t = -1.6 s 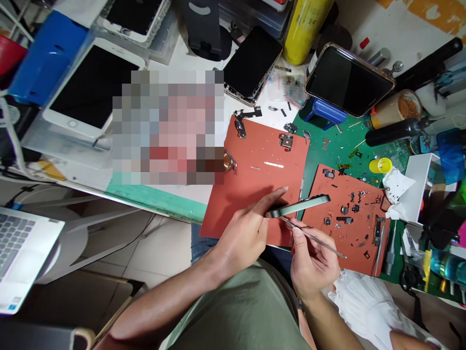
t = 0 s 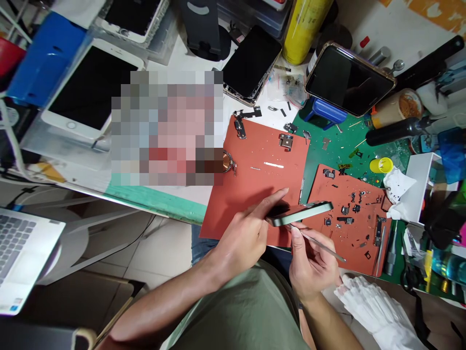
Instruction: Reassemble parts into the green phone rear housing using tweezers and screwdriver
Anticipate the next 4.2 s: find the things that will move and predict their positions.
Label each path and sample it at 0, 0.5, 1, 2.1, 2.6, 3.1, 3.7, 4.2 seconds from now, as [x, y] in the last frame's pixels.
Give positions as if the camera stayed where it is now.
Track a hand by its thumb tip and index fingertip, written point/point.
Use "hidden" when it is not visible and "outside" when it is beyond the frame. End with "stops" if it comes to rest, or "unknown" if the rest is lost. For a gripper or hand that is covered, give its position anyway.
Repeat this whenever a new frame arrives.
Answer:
green phone rear housing: [300, 213] [289, 201] [284, 196] [265, 193] [269, 196] [268, 199] [268, 201] [262, 199]
metal tweezers: [317, 242] [325, 249] [370, 316] [344, 299] [302, 244] [298, 242] [296, 244] [309, 248]
left hand: [262, 221]/[286, 191] [270, 213]/[282, 198] [292, 231]/[292, 193] [278, 226]/[266, 205] [261, 216]/[261, 213] stops
right hand: [294, 233]/[302, 231] [310, 243]/[321, 244] [344, 299]/[362, 306] [320, 287]/[337, 293] [285, 240]/[293, 241] [281, 237]/[288, 236] [279, 239]/[285, 237] [296, 244]/[305, 244]

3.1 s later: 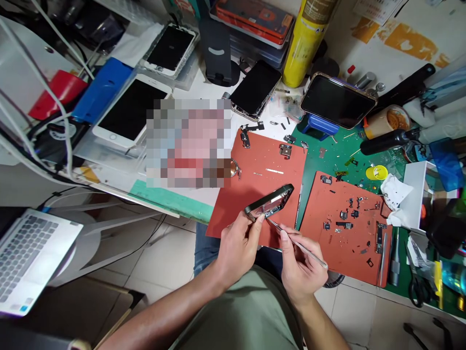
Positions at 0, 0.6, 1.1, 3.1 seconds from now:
green phone rear housing: [269, 202] [269, 203] [264, 202] [266, 231]
metal tweezers: [297, 242] [295, 245] [307, 248] [319, 230]
left hand: [261, 217]/[264, 215] [262, 218]/[264, 215] [261, 218]/[262, 215] [251, 237]/[259, 205]
right hand: [281, 239]/[287, 236] [279, 240]/[285, 237] [295, 245]/[303, 243] [304, 223]/[307, 226]

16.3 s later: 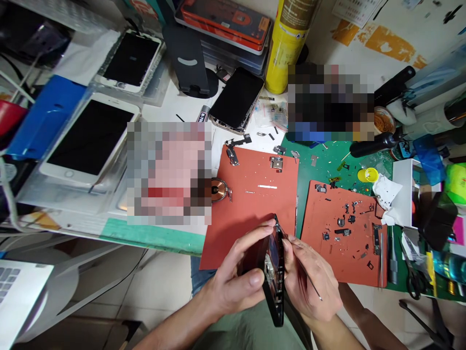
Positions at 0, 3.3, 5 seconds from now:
metal tweezers: [301, 266] [331, 189] [326, 226]
right hand: [282, 246]/[289, 245] [318, 185]/[323, 194] [319, 224]/[322, 226]

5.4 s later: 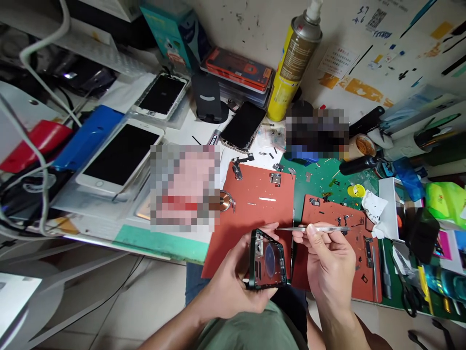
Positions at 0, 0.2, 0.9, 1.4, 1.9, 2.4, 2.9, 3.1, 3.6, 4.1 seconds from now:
green phone rear housing: [267, 260] [268, 258] [269, 260] [259, 246] [256, 237] [268, 254] [272, 252] [272, 253] [263, 250] [268, 256]
metal tweezers: [312, 229] [315, 228] [316, 229] [329, 231] [334, 238] [319, 234] [301, 225] [294, 222] [345, 246] [325, 270]
left hand: [279, 289]/[274, 231] [275, 287]/[273, 231] [273, 286]/[271, 230] [248, 259]/[256, 236] [240, 231]/[257, 215] [275, 249]/[285, 246] [279, 252]/[284, 257] [280, 253]/[285, 259] [276, 245]/[276, 251] [282, 250]/[280, 251]
right hand: [309, 228]/[312, 228] [308, 226]/[311, 227] [308, 228]/[312, 230] [324, 228]/[326, 229] [329, 239]/[330, 236] [307, 240]/[310, 243] [291, 230]/[301, 241] [287, 230]/[296, 242] [339, 249]/[341, 244] [323, 270]/[325, 266]

